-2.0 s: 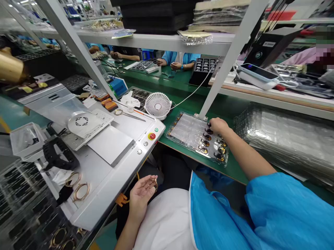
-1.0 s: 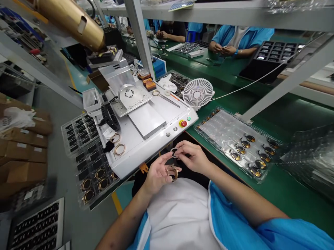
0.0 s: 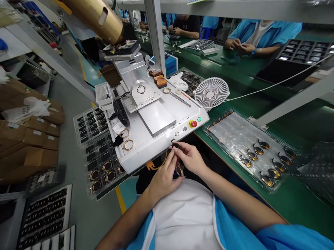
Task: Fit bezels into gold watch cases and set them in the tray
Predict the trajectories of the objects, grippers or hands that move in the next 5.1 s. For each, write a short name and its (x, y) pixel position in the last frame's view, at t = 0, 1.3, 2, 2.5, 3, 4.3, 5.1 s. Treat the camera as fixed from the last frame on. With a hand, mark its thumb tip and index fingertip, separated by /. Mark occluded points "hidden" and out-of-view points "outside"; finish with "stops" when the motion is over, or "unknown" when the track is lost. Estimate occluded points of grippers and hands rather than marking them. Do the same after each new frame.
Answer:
gold watch case: (178, 170) (171, 165) (181, 164) (180, 164) (172, 158) (166, 161) (168, 162)
round black bezel insert with flex cable: (175, 147) (175, 163) (182, 163) (180, 163) (172, 157) (166, 161) (168, 162)
left hand: (182, 177)/(179, 153) (173, 175)/(164, 155) (176, 177)/(165, 158) (177, 176)/(167, 160) (164, 164)/(161, 152) (174, 166)/(162, 148) (176, 168)/(163, 150)
right hand: (173, 148)/(171, 146) (168, 167)/(177, 160) (170, 168)/(176, 159) (168, 168)/(178, 166) (168, 134)/(177, 135) (166, 161)/(175, 163) (167, 160)/(174, 159)

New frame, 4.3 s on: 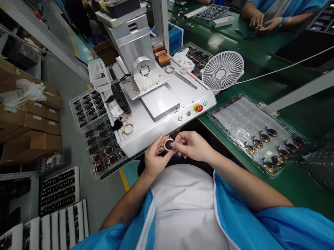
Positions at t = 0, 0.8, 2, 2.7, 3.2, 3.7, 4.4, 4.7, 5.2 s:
gold watch case: (169, 144) (170, 146) hidden hidden hidden hidden hidden outside outside
gold watch case: (123, 1) (123, 1) (123, 1) (123, 1) outside (215, 97) (194, 131) (180, 145) (177, 149)
gold watch case: hidden hidden (104, 157) (95, 142) outside outside outside stops
round black bezel insert with flex cable: (169, 144) (170, 146) hidden hidden hidden hidden hidden outside outside
left hand: (175, 151)/(163, 134) (177, 153)/(164, 135) (115, 153)/(111, 144) (104, 144)/(105, 146) (82, 32)/(87, 38) (147, 46)/(137, 21) (174, 150)/(173, 140) (179, 148)/(177, 136) (177, 150)/(174, 141)
right hand: (167, 146)/(177, 148) (169, 145)/(175, 144) (238, 148)/(241, 149) (158, 29)/(154, 22) (126, 4)/outside (210, 100)/(210, 89) (192, 135)/(191, 122) (173, 160)/(178, 136) (262, 120)/(280, 130)

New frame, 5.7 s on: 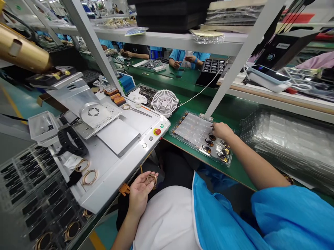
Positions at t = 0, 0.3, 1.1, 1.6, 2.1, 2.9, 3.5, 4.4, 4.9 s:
gold watch case: (151, 181) (161, 183) (144, 184) (148, 187) (151, 187) (138, 183) (141, 186) (143, 185) (131, 182)
round black bezel insert with flex cable: (191, 144) (173, 152) (140, 168) (132, 169) (136, 168) (136, 181) (138, 185) (139, 185) (127, 183)
left hand: (152, 182)/(149, 173) (163, 189)/(158, 167) (145, 190)/(143, 168) (152, 193)/(137, 171) (157, 194)/(146, 174) (142, 192)/(132, 175) (146, 194)/(134, 180) (150, 192)/(137, 181) (136, 188)/(122, 174)

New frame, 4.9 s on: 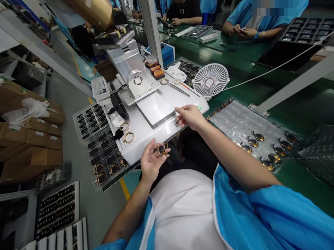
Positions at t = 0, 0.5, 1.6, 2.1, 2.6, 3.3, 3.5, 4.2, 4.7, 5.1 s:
gold watch case: (161, 150) (169, 151) (228, 142) hidden hidden hidden hidden hidden hidden hidden
gold watch case: hidden hidden (130, 42) (130, 42) (130, 42) (128, 45) (120, 36) (186, 105) (195, 126) (192, 128)
gold watch case: hidden hidden hidden hidden hidden (116, 157) (99, 146) (120, 42) (120, 30) (120, 30)
round black bezel insert with flex cable: (161, 149) (169, 151) (228, 141) hidden hidden hidden hidden hidden hidden hidden
left hand: (164, 157)/(154, 141) (173, 158)/(156, 139) (186, 161)/(186, 148) unknown
right hand: (173, 108)/(179, 111) (166, 142)/(175, 142) (223, 144)/(229, 148) unknown

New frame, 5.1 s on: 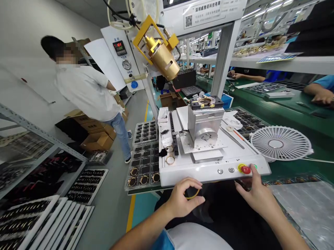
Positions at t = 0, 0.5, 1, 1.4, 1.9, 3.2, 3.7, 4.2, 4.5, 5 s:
gold watch case: (239, 183) (228, 205) (211, 196) (214, 203) (224, 216) (214, 212) (215, 216) (207, 199) (206, 199) (208, 201)
round black bezel insert with flex cable: outside outside outside outside (232, 192) (214, 182) (222, 189) (220, 197) (212, 198) (210, 201)
left hand: (205, 201)/(202, 191) (222, 213)/(220, 194) (213, 201)/(210, 188) (215, 206)/(212, 193) (226, 231)/(227, 195) (214, 220)/(217, 190) (216, 230)/(215, 204) (208, 209)/(204, 188) (207, 212)/(203, 188) (208, 214)/(202, 188)
right hand: (235, 182)/(249, 165) (226, 215)/(231, 185) (304, 220)/(311, 220) outside (227, 191)/(222, 183) (208, 187)/(209, 179) (214, 192)/(216, 188) (215, 195)/(219, 200) (206, 200)/(217, 199) (208, 201)/(215, 195)

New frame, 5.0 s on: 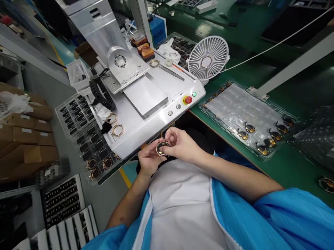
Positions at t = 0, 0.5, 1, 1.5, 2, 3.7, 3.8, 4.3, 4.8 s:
gold watch case: (162, 149) (163, 148) (155, 141) (156, 143) (157, 142) hidden hidden hidden hidden
gold watch case: hidden hidden hidden hidden hidden (120, 161) (119, 159) (90, 145) outside
round black bezel insert with flex cable: (163, 148) (163, 147) (155, 140) (156, 143) (157, 142) hidden hidden hidden hidden
left hand: (166, 157)/(156, 142) (167, 157)/(156, 142) (157, 147)/(150, 136) (163, 150)/(147, 132) (165, 147)/(148, 131) (123, 162)/(124, 155) (125, 160)/(125, 155) (90, 152)/(93, 153) (59, 16)/(65, 22)
right hand: (161, 150)/(166, 140) (156, 153)/(167, 147) (151, 138)/(163, 133) (160, 107)/(169, 110) (158, 143)/(165, 143) unknown

